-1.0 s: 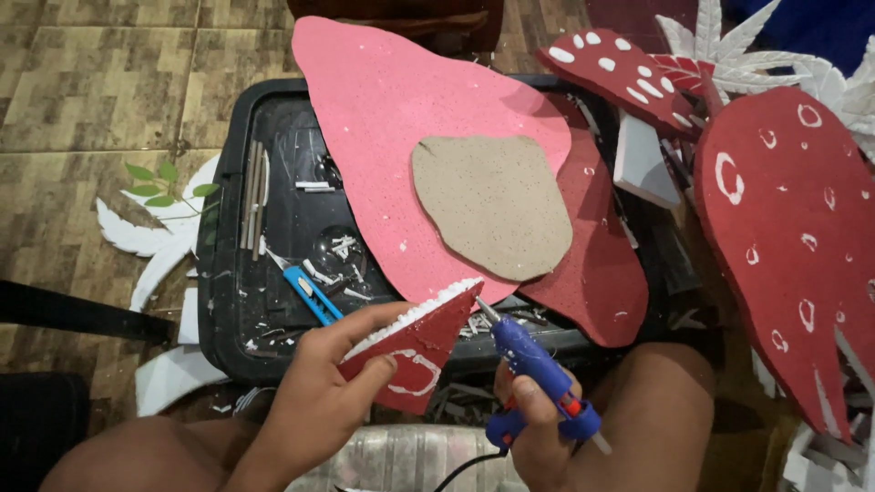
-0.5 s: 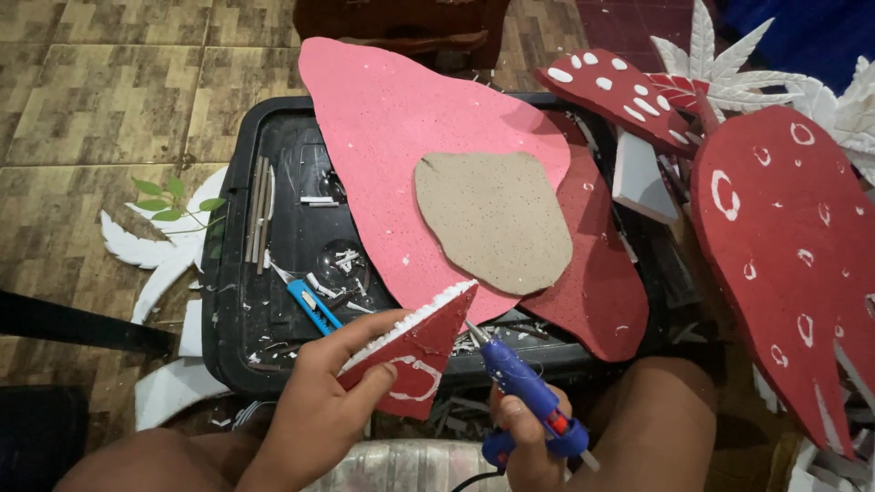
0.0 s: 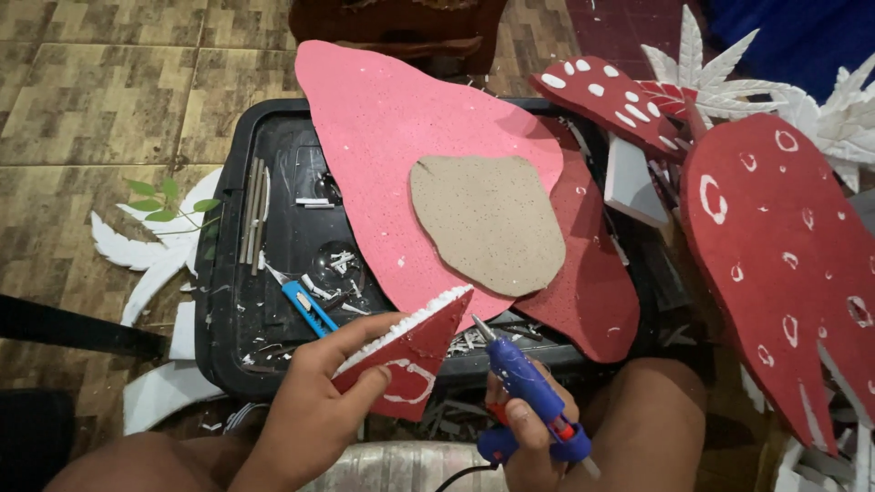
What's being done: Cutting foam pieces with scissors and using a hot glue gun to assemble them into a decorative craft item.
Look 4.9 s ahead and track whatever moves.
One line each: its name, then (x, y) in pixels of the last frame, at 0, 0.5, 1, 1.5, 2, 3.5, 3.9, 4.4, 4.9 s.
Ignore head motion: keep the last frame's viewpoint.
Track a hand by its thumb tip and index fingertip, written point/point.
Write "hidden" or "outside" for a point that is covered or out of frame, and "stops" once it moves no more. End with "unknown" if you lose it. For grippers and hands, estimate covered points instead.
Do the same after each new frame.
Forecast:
red triangular foam piece: (409, 357) (411, 360) (411, 363) (414, 360) (417, 358) (406, 344) (396, 343) (419, 347) (417, 346)
blue hot glue gun: (529, 390) (515, 398) (516, 392) (542, 381) (529, 405) (508, 412) (511, 421) (486, 422) (478, 417)
left hand: (385, 369)/(411, 325) (387, 372)/(417, 327) (388, 376)/(420, 332) (390, 376)/(420, 333) (396, 369)/(424, 327) (383, 357)/(399, 308) (372, 353)/(389, 306) (400, 362)/(415, 315) (400, 367)/(422, 319)
right hand: (513, 396)/(494, 386) (493, 404)/(481, 419) (494, 398)/(483, 421) (523, 388)/(513, 392) (515, 416)/(492, 407) (490, 424)/(496, 404) (497, 437)/(478, 434) (464, 440)/(467, 447) (455, 428)/(446, 416)

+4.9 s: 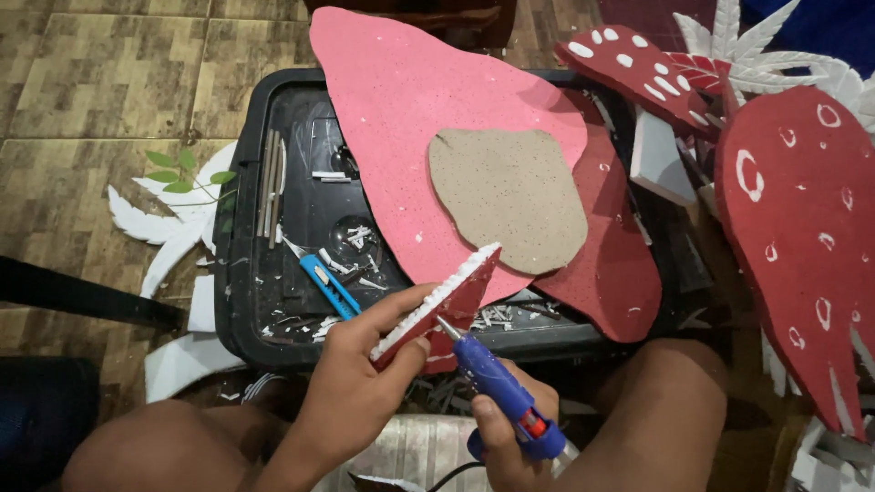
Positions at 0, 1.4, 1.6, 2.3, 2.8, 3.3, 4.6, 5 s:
red triangular foam piece: (440, 317) (95, 251) (74, 276) (72, 288) (70, 283) (103, 273) (464, 294) (520, 283)
blue hot glue gun: (500, 390) (256, 323) (256, 313) (257, 299) (241, 302) (268, 321) (319, 311) (319, 311)
left hand: (423, 338)/(445, 291) (85, 290)/(28, 242) (60, 311)/(8, 266) (55, 323)/(6, 284) (53, 318)/outside (82, 305)/(33, 266) (453, 306)/(437, 274) (467, 300)/(454, 265)
right hand: (478, 399)/(467, 389) (269, 359)/(269, 322) (243, 330)/(246, 323) (258, 352)/(257, 320) (247, 334)/(246, 315) (280, 347)/(286, 364) (518, 332)/(487, 314) (536, 320)/(533, 313)

